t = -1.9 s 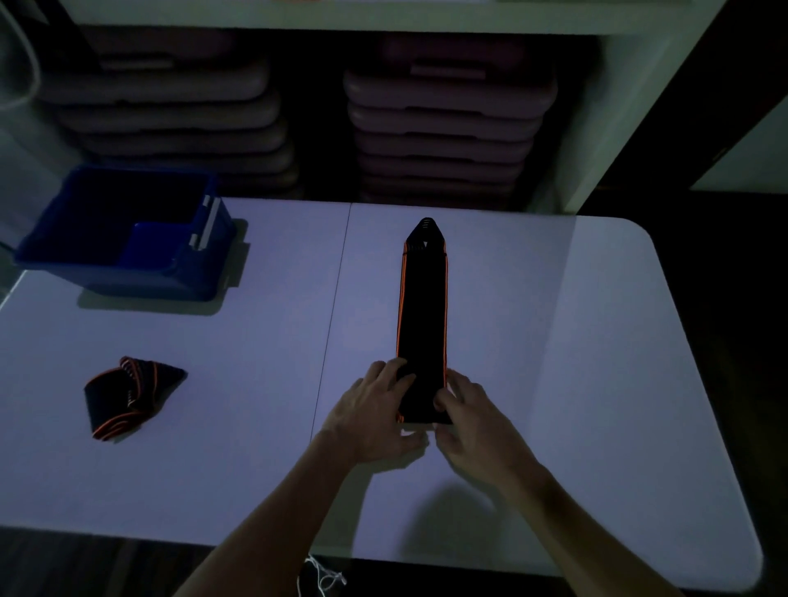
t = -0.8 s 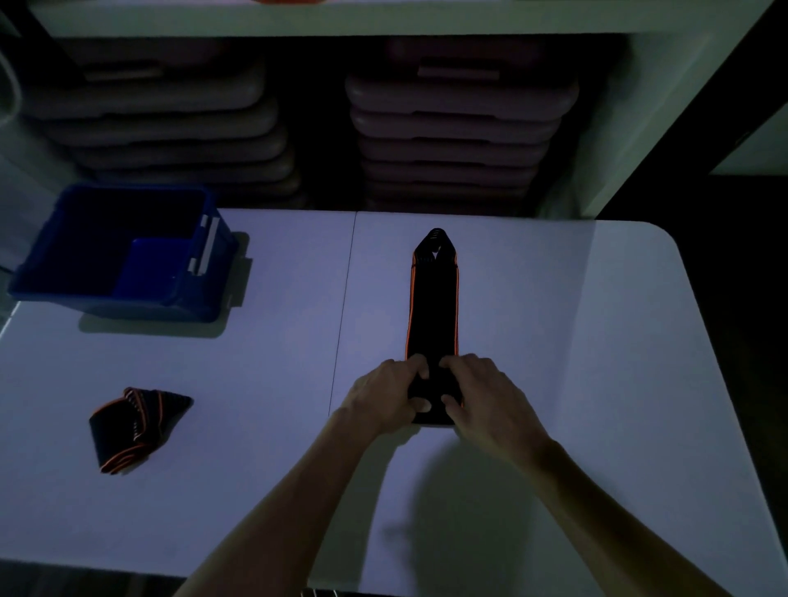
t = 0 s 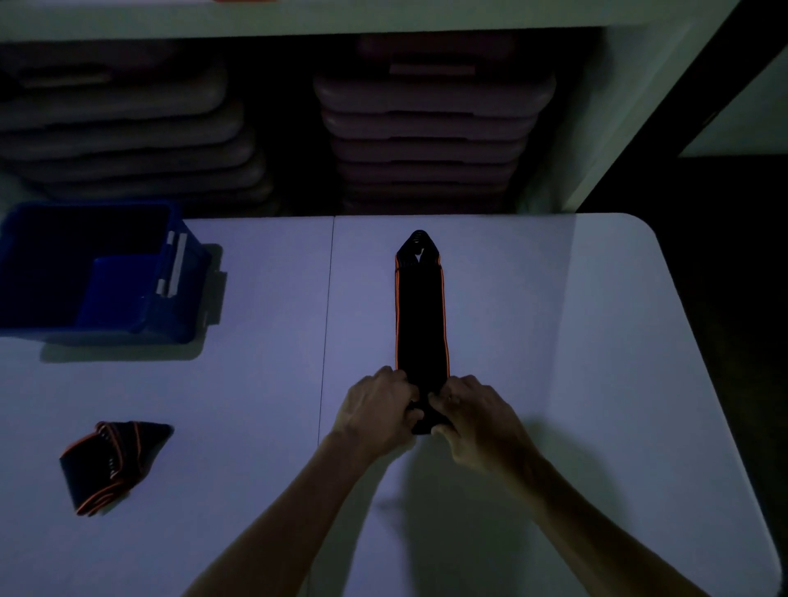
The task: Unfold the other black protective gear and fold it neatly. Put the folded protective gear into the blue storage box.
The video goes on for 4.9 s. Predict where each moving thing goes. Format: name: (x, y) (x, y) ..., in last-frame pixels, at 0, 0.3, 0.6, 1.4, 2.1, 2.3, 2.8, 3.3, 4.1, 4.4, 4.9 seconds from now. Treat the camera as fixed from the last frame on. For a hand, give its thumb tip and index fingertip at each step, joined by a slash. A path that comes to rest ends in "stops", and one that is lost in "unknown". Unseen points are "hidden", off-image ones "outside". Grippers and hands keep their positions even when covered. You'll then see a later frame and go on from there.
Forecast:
black wrist wrap with orange trim: (421, 335) (421, 332) (420, 317) (415, 305) (407, 295) (403, 295) (402, 284) (397, 274) (369, 329) (301, 360) (89, 311)
left hand: (422, 408)/(418, 396) (421, 417)/(420, 401) (427, 382)/(417, 375) (426, 348)/(417, 340) (412, 309)/(393, 298) (406, 313)/(390, 300) (417, 311)/(403, 299) (391, 269)/(370, 294) (366, 326)/(366, 335) (276, 361)/(288, 356) (57, 312)/(74, 310)
right hand: (436, 432)/(435, 410) (431, 413)/(443, 412) (437, 389)/(438, 377) (436, 369)/(443, 358) (443, 340)/(431, 318) (438, 319)/(419, 312) (433, 310)/(408, 300) (402, 301)/(413, 239) (363, 353)/(390, 318) (287, 381)/(314, 335) (52, 319)/(85, 301)

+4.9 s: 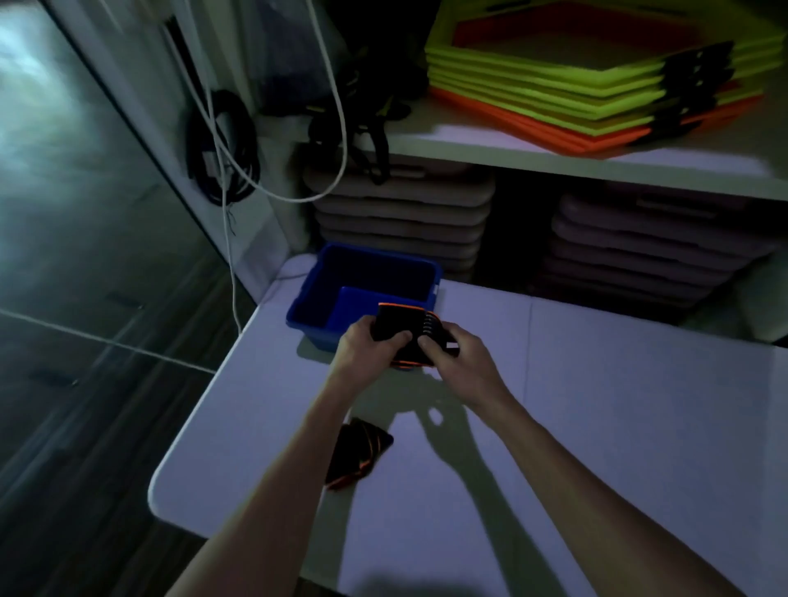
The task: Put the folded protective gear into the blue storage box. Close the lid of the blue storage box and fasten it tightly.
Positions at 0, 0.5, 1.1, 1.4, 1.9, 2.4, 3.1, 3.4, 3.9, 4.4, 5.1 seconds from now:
black wrist wrap with orange trim: (410, 334) (389, 324) (385, 332) (393, 338) (393, 338) (393, 338) (393, 338) (393, 338) hidden hidden hidden
black wrist wrap with orange trim: (357, 452) (357, 452) (357, 452) (348, 455) (339, 381) (352, 320) (347, 318) (366, 306) hidden hidden hidden
left hand: (410, 331)/(393, 329) (393, 319)/(378, 323) (381, 326)/(366, 312) (318, 355)/(308, 353) (328, 374)/(308, 375) (346, 301)/(339, 297) (357, 288)/(347, 283) (450, 201)/(436, 203) unknown
right hand: (419, 337)/(423, 328) (396, 325)/(408, 311) (387, 321)/(397, 307) (356, 423)/(374, 413) (337, 370)/(341, 356) (366, 322)/(367, 308) (378, 294)/(381, 283) (474, 250)/(466, 243) outside unknown

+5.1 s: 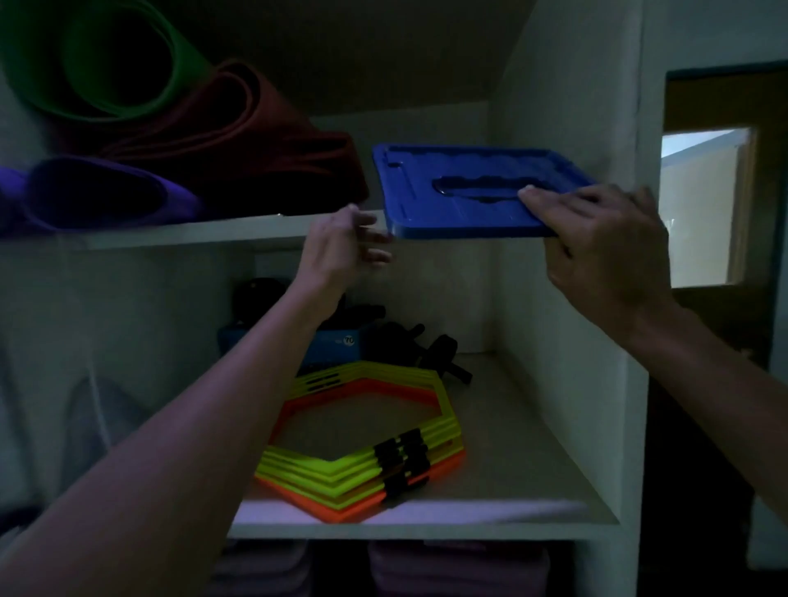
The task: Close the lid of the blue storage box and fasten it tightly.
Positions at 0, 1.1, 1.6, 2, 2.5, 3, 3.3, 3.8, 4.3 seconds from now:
blue box lid with handle: (483, 191) outside outside outside outside outside outside outside outside
left hand: (356, 208)/(377, 223) outside outside outside outside outside outside outside outside
right hand: (550, 228)/(538, 185) outside outside outside outside outside outside outside outside

